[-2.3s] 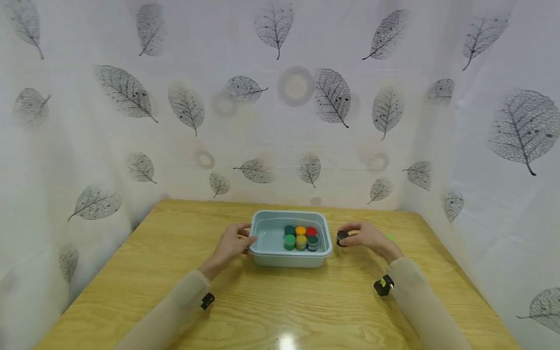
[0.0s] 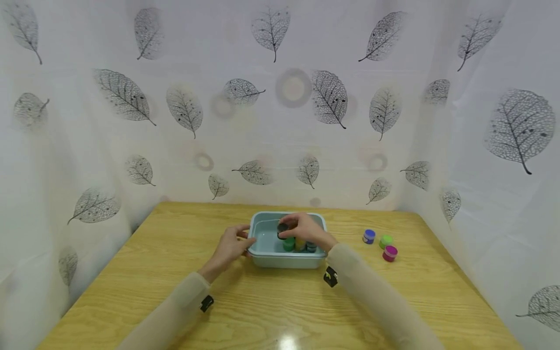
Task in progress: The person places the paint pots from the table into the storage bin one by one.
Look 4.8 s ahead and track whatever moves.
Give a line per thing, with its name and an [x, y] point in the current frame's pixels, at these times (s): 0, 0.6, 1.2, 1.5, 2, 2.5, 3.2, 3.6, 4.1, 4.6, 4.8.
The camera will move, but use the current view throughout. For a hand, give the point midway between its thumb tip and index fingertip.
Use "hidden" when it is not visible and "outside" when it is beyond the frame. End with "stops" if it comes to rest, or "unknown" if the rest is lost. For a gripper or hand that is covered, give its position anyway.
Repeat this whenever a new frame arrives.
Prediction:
right hand: [278, 231] [272, 232] [275, 235] [275, 233] [279, 232] [283, 229] [300, 225] [319, 221] [342, 231] [365, 236] [375, 236]

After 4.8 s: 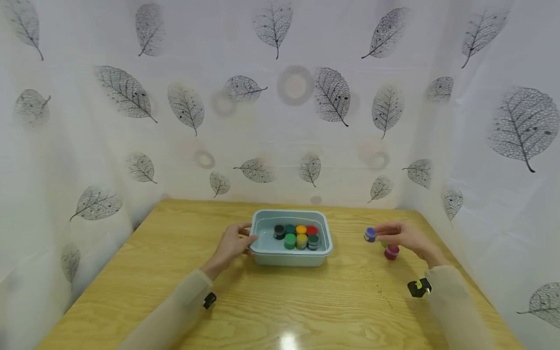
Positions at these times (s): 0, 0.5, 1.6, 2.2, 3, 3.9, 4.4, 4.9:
magenta paint pot: [391, 252] [391, 252] [383, 256] [362, 253] [338, 236] [307, 234] [295, 234] [286, 238]
right hand: [377, 235] [390, 244] [383, 258] [362, 255] [335, 236] [302, 234] [290, 233] [282, 237]

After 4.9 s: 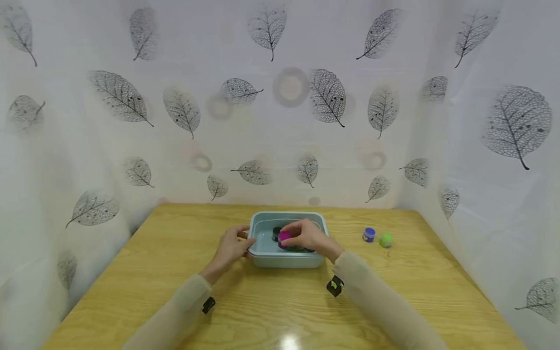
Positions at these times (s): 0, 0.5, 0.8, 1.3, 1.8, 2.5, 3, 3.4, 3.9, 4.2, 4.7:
right hand: [280, 239] [275, 239] [274, 238] [274, 239] [275, 240] [273, 241] [278, 235] [291, 229] [320, 224] [338, 224] [367, 226]

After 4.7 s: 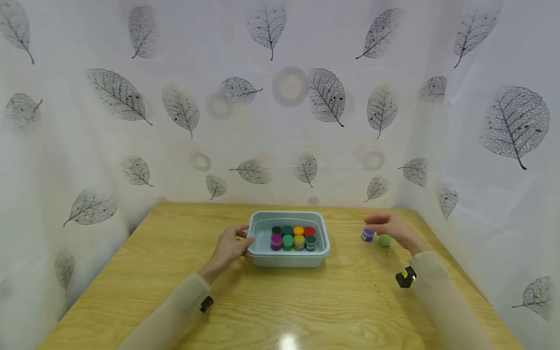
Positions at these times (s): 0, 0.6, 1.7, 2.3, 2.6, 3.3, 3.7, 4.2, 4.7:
lime green paint pot: [384, 240] [384, 240] [383, 236] [359, 232] [344, 233] [303, 225] [284, 229] [268, 231] [261, 230]
right hand: [366, 225] [381, 234] [380, 232] [357, 230] [343, 230] [300, 224] [280, 228] [264, 229] [256, 230]

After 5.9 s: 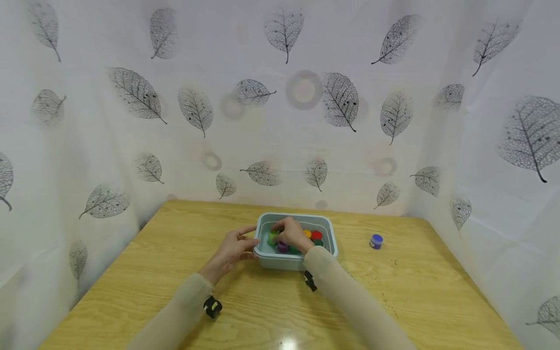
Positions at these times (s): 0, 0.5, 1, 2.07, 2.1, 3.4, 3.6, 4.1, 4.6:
right hand: [271, 236] [272, 234] [273, 233] [303, 226] [305, 225] [367, 229] [373, 232] [374, 238] [374, 242]

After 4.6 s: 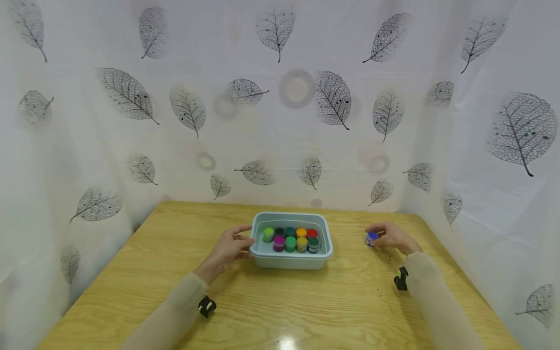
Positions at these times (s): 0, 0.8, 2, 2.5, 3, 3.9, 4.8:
blue paint pot: [372, 238] [364, 237] [340, 231] [329, 229] [308, 232] [277, 239] [268, 240]
right hand: [368, 239] [361, 236] [336, 231] [325, 230] [304, 232] [273, 238] [264, 240]

